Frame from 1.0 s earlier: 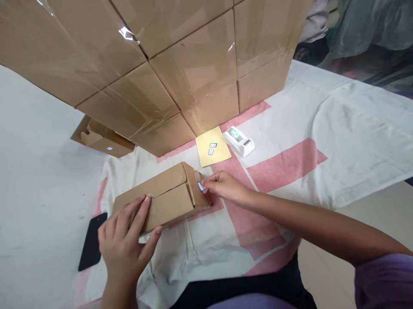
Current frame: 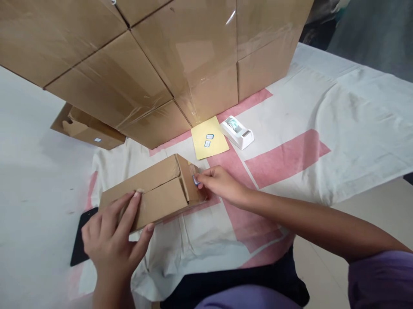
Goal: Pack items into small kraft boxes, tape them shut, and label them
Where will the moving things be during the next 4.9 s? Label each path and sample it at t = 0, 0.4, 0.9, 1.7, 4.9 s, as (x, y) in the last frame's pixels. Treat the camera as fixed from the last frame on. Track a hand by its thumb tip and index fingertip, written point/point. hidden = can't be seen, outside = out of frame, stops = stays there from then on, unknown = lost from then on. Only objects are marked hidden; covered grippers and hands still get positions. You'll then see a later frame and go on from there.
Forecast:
blue-bordered white label sticker: (210, 136) (210, 136) (210, 136) (210, 136) (165, 204)
left hand: (150, 217)/(137, 193) (150, 217)/(138, 193) (150, 218)/(139, 194) (153, 216)/(139, 194) (166, 202)/(167, 197)
right hand: (194, 176)/(199, 189) (193, 175)/(203, 188) (192, 183)/(211, 190) (195, 179)/(192, 160) unknown

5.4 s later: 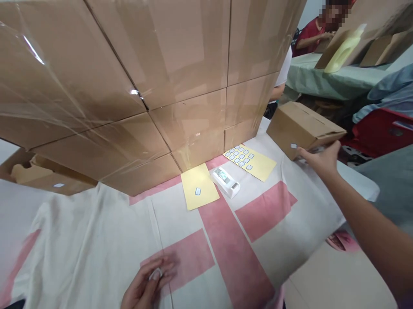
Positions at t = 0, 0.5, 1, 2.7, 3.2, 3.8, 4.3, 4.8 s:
small closed kraft box: (303, 130) (275, 117) hidden hidden hidden hidden hidden hidden
blue-bordered white label sticker: (294, 146) (276, 125) hidden hidden hidden hidden hidden hidden
blue-bordered white label sticker: (156, 274) (162, 231) (192, 181) stops
purple tissue pack: hidden hidden hidden outside (34, 199) (103, 237) hidden hidden
left hand: (159, 270)/(160, 262) (176, 218)/(177, 222) (194, 189)/(195, 186) (5, 195)/(13, 191) unknown
right hand: (291, 145)/(324, 134) (271, 134)/(288, 128) (269, 137)/(280, 132) (62, 198)/(61, 184) outside outside unknown

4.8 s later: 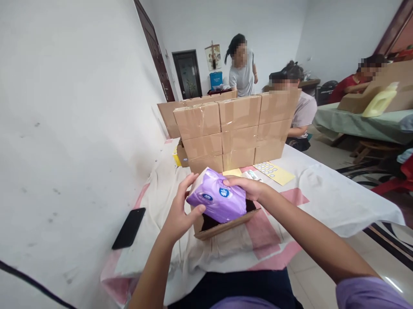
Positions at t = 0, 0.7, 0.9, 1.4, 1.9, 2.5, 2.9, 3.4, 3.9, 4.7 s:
small kraft box with tabbed flaps: (225, 219) (225, 219) (225, 219) (213, 218) (212, 217) (213, 211) (215, 205) (215, 200) (213, 195) (215, 196)
purple tissue pack: (218, 197) (205, 189) (206, 188) (226, 193) (214, 187) (206, 210) (208, 216) (215, 205) (215, 205) hidden
left hand: (202, 202)/(196, 175) (199, 187)/(188, 179) (190, 190)/(187, 182) (198, 206)/(206, 205) (197, 220)/(192, 216) (196, 218)/(195, 212) (198, 217)/(196, 215) (190, 228)/(203, 203) (194, 212)/(183, 198) (207, 219)/(211, 202)
right hand: (220, 183)/(212, 186) (211, 204)/(197, 172) (214, 202)/(197, 170) (231, 193)/(209, 170) (217, 197)/(195, 170) (213, 214)/(195, 201) (209, 216)/(208, 214) (252, 196)/(244, 182) (241, 194)/(243, 177) (238, 196)/(232, 190)

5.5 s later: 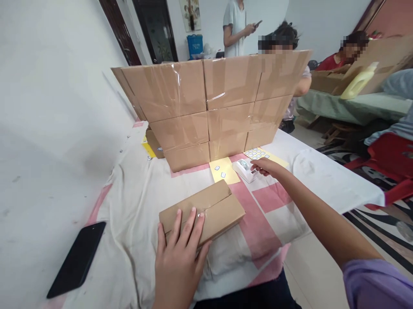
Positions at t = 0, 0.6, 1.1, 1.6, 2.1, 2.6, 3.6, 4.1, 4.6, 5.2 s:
right hand: (250, 163)/(252, 169) (245, 166)/(249, 170) (246, 165)/(249, 168) (250, 169)/(251, 169) (251, 169)/(252, 169) (254, 169)/(254, 171) (257, 177)/(257, 179) (252, 175)/(258, 181) (255, 171)/(260, 179) (256, 171)/(259, 182)

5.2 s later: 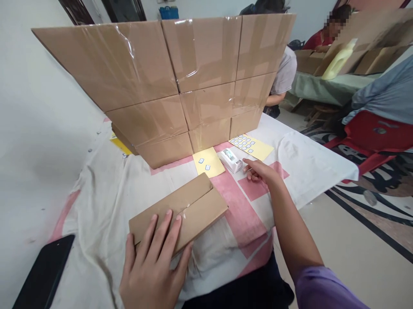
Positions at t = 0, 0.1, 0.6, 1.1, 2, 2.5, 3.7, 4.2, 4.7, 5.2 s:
small kraft box with tabbed flaps: (179, 216) (180, 217) (179, 216) (179, 216) (178, 216) (178, 215) (179, 202) (177, 204) (181, 204) (182, 205)
strip of clear tape: hidden hidden hidden hidden (238, 167) (239, 167) (205, 174) (193, 188) (198, 184) (199, 182)
left hand: (184, 239)/(180, 215) (184, 239)/(179, 215) (184, 239)/(179, 215) (185, 239)/(178, 216) (185, 237)/(179, 214) (184, 237)/(179, 213) (188, 227)/(185, 206) (192, 227)/(192, 207) (193, 229)/(191, 202) (193, 229)/(192, 201)
right hand: (242, 159)/(245, 170) (242, 159)/(246, 171) (241, 160)/(243, 168) (237, 163)/(241, 169) (238, 167)/(241, 169) (239, 166)/(239, 168) (208, 187)/(209, 184) (193, 193)/(190, 170) (191, 187)/(196, 163) (191, 188)/(198, 162)

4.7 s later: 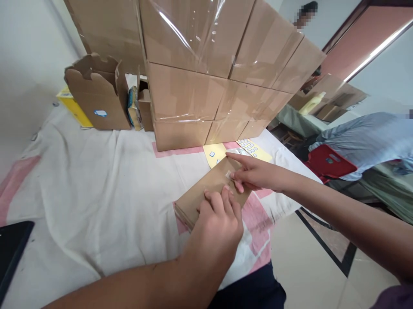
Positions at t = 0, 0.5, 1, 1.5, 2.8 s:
small kraft box with tabbed flaps: (213, 194) (213, 196) (215, 198) (213, 201) (225, 194)
strip of clear tape: (230, 176) (230, 174) (231, 178) (230, 180) (241, 184)
left hand: (231, 221)/(230, 193) (231, 221)/(231, 192) (244, 264)/(247, 274) unknown
right hand: (230, 178)/(225, 155) (227, 179)/(226, 154) (227, 177)/(226, 153) (227, 176)/(224, 154) (248, 186)/(232, 160)

